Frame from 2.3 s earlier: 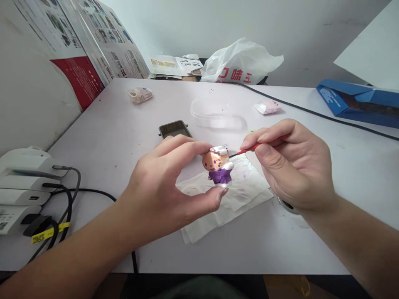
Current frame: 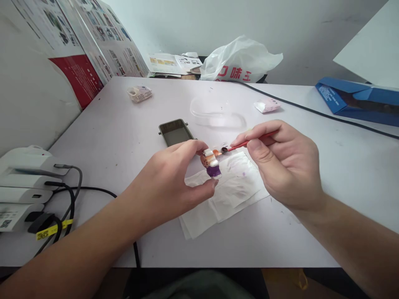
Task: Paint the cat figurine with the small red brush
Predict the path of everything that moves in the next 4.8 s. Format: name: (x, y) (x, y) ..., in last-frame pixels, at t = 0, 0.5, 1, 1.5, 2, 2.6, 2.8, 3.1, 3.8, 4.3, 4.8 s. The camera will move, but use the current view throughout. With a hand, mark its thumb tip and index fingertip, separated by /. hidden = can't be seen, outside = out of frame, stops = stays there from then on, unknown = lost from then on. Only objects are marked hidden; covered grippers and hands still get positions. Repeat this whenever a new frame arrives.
small painted cat figurine: (211, 164) (213, 165) (213, 165) (213, 166) (216, 167) (215, 168) (214, 167) (215, 168) (215, 170) (214, 171) (207, 172)
small red paintbrush: (248, 143) (239, 151) (241, 151) (245, 150) (240, 154) (246, 152) (245, 150) (245, 153) (245, 152) (240, 155) (232, 160)
left hand: (206, 177)/(209, 155) (208, 179)/(211, 156) (209, 180)/(212, 157) (208, 181)/(210, 160) (210, 184)/(214, 164) (211, 184)/(214, 158) (211, 184)/(213, 157) (211, 184)/(215, 158) (211, 185)/(214, 162) (209, 185)/(209, 173) (206, 182)/(205, 173)
right hand: (248, 141)/(246, 139) (238, 151)/(237, 150) (242, 152)/(242, 151) (245, 153)/(247, 149) (239, 159)/(242, 155) (244, 157)/(248, 152) (247, 152)/(251, 149) (243, 158)/(249, 152) (243, 158)/(250, 152) (238, 162)/(241, 156) (232, 168)/(227, 161)

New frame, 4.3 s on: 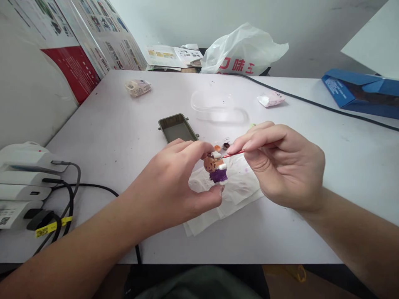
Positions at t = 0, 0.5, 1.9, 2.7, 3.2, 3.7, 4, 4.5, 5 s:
small painted cat figurine: (216, 168) (208, 169) (206, 169) (206, 167) (206, 168) (207, 170) (208, 171) stops
small red paintbrush: (244, 151) (235, 157) (232, 158) (238, 156) (237, 157) (233, 162) stops
left hand: (211, 182)/(211, 170) (208, 179)/(206, 170) (200, 174)/(198, 172) (203, 174)/(201, 170) (203, 175)/(201, 170) (204, 177)/(200, 175) (204, 179)/(201, 175) stops
right hand: (241, 159)/(245, 152) (235, 165)/(230, 158) (232, 166)/(223, 160) (234, 163)/(229, 156) (237, 162)/(235, 159) (233, 168)/(227, 165) stops

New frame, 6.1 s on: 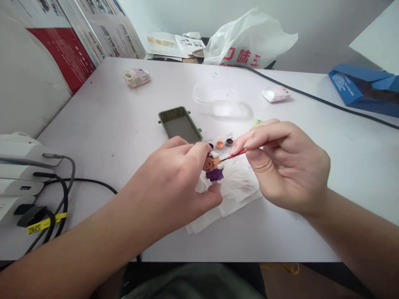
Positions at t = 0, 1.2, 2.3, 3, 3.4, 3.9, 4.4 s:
small painted cat figurine: (213, 168) (223, 167) (212, 159) (212, 163) (213, 164) (212, 165) (206, 165)
small red paintbrush: (246, 151) (254, 148) (243, 151) (242, 156) (243, 157) (245, 158) (245, 154)
left hand: (209, 178)/(209, 166) (226, 183)/(235, 154) (209, 174)/(217, 137) (206, 175)/(214, 142) (209, 177)/(217, 143) (209, 172)/(218, 152) (206, 174)/(222, 147)
right hand: (245, 156)/(246, 150) (252, 150)/(253, 148) (242, 140)/(242, 145) (239, 143)/(240, 148) (242, 144)/(242, 150) stops

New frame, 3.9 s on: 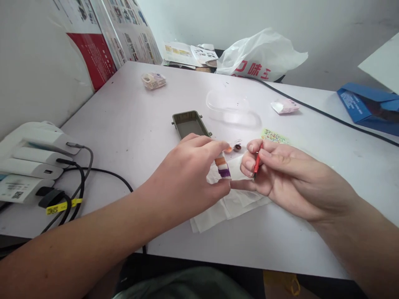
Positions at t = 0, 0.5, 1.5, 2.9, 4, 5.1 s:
small painted cat figurine: (223, 166) (217, 167) (232, 164) (230, 165) (220, 156) (254, 192)
small red paintbrush: (257, 162) (256, 159) (278, 146) (277, 144) (269, 138) (249, 137)
left hand: (219, 173)/(229, 155) (216, 174)/(233, 151) (235, 181)/(246, 152) (230, 181)/(236, 152) (231, 171)/(228, 150) (254, 222)/(263, 180)
right hand: (257, 148)/(256, 152) (254, 147)/(252, 151) (280, 139)/(277, 142) (278, 134)/(277, 141) (264, 130)/(263, 137) (243, 134)/(245, 139)

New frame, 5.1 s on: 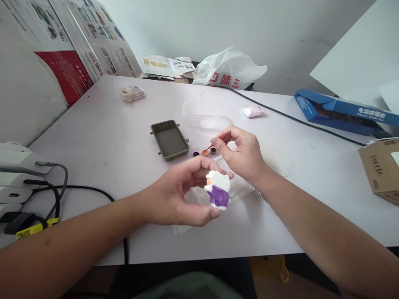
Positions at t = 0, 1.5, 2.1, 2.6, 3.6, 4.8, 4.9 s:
small painted cat figurine: (218, 189) (200, 168) (200, 168) (200, 168) (201, 171) stops
small red paintbrush: (218, 142) (216, 145) (214, 147) (219, 144) (216, 154) stops
left hand: (219, 216)/(225, 178) (207, 180)/(207, 162) (209, 179)/(206, 161) (210, 180)/(206, 162) (204, 187)/(209, 167) stops
right hand: (212, 139)/(216, 143) (211, 141)/(214, 145) (210, 145)/(212, 149) (213, 142)/(216, 146) (208, 153)/(213, 155) (211, 150)/(216, 153) (211, 150)/(216, 153)

